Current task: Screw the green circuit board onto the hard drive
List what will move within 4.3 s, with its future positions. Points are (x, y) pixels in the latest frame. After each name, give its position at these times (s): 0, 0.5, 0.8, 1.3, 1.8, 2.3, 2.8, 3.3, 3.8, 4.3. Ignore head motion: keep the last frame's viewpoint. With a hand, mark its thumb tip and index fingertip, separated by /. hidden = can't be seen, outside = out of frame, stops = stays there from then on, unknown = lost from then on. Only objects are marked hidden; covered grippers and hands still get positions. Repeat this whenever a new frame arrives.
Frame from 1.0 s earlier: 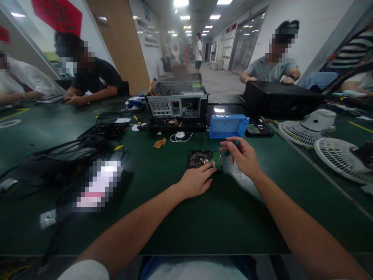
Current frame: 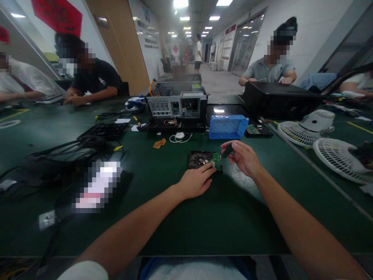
right hand: (233, 144)/(226, 144) (239, 139)/(225, 143) (239, 139)/(225, 143) (234, 143)/(225, 145) (235, 143)/(225, 143) (236, 142)/(226, 143) (234, 144)/(226, 146) (235, 144)/(228, 140) (238, 140)/(229, 143) (234, 144)/(232, 147)

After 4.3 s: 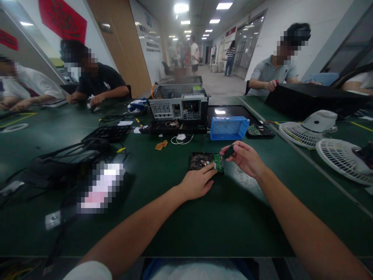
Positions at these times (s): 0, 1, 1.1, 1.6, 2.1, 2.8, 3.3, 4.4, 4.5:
right hand: (234, 146)/(232, 148) (233, 148)/(228, 143) (233, 149)/(227, 146) (234, 148)/(227, 143) (237, 143)/(227, 144) (237, 144)/(229, 144) (237, 144)/(227, 142) (236, 144)/(229, 146) (237, 142)/(229, 146)

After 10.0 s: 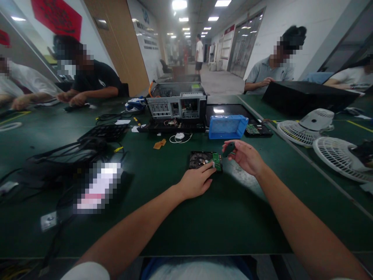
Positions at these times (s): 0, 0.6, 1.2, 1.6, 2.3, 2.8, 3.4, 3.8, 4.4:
right hand: (235, 143)/(227, 142) (236, 143)/(229, 142) (230, 150)/(229, 149) (235, 141)/(225, 144) stops

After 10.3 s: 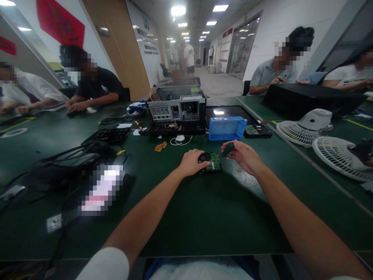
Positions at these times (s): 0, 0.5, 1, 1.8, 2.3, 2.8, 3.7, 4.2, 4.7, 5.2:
right hand: (235, 140)/(227, 144) (235, 143)/(230, 141) (236, 144)/(227, 143) (234, 145)/(227, 146) (232, 147)/(228, 149) (233, 147)/(227, 149) (233, 145)/(226, 146) (230, 148)/(228, 147) (230, 152)/(224, 153) (232, 145)/(226, 147)

